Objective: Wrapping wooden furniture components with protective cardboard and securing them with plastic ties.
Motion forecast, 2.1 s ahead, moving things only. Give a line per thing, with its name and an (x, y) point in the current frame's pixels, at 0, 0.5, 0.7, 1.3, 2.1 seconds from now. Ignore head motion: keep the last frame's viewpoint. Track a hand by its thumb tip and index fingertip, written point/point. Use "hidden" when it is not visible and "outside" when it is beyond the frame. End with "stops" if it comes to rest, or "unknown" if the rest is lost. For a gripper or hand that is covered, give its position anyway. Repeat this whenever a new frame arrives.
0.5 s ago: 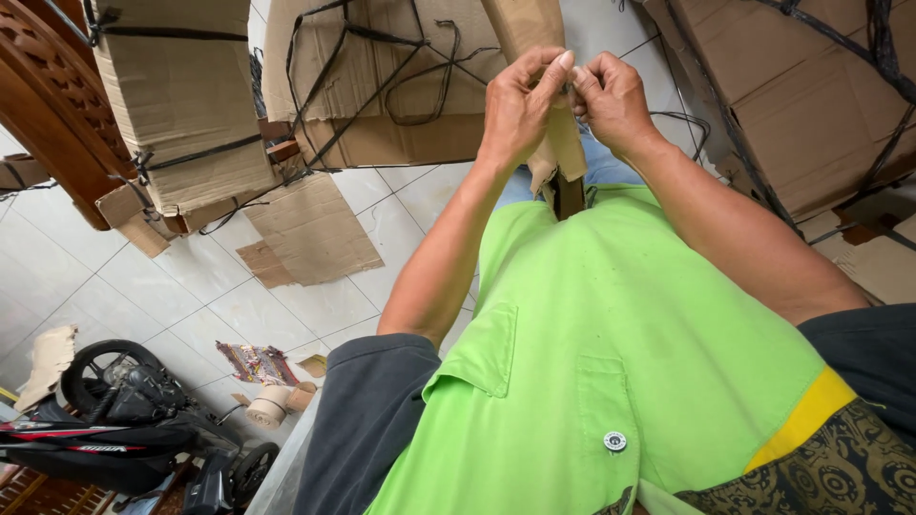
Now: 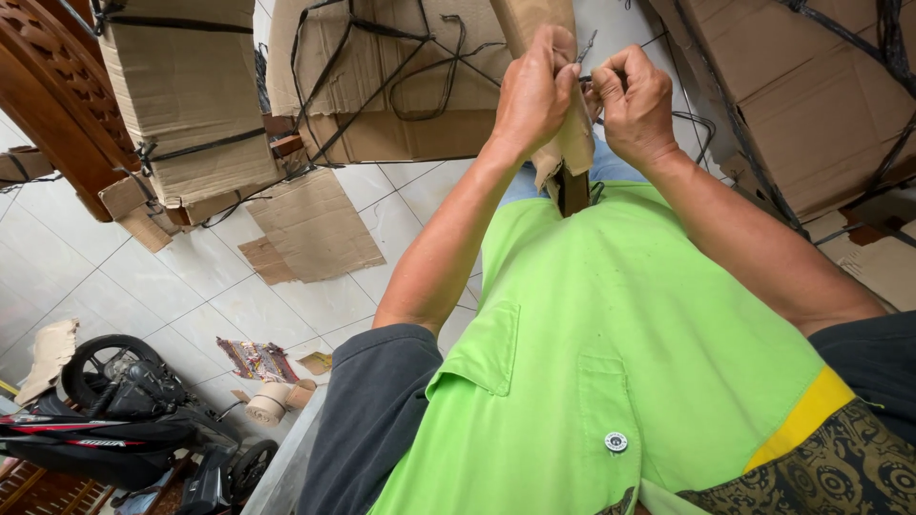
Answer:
left hand: (571, 68)/(574, 53) (582, 78)/(577, 80) (579, 75)/(573, 84) (576, 67)/(581, 66) (574, 87)/(568, 52)
right hand: (597, 64)/(603, 79) (595, 54)/(605, 65) (595, 68)/(599, 50) (595, 87)/(592, 85) (583, 71)/(591, 90)

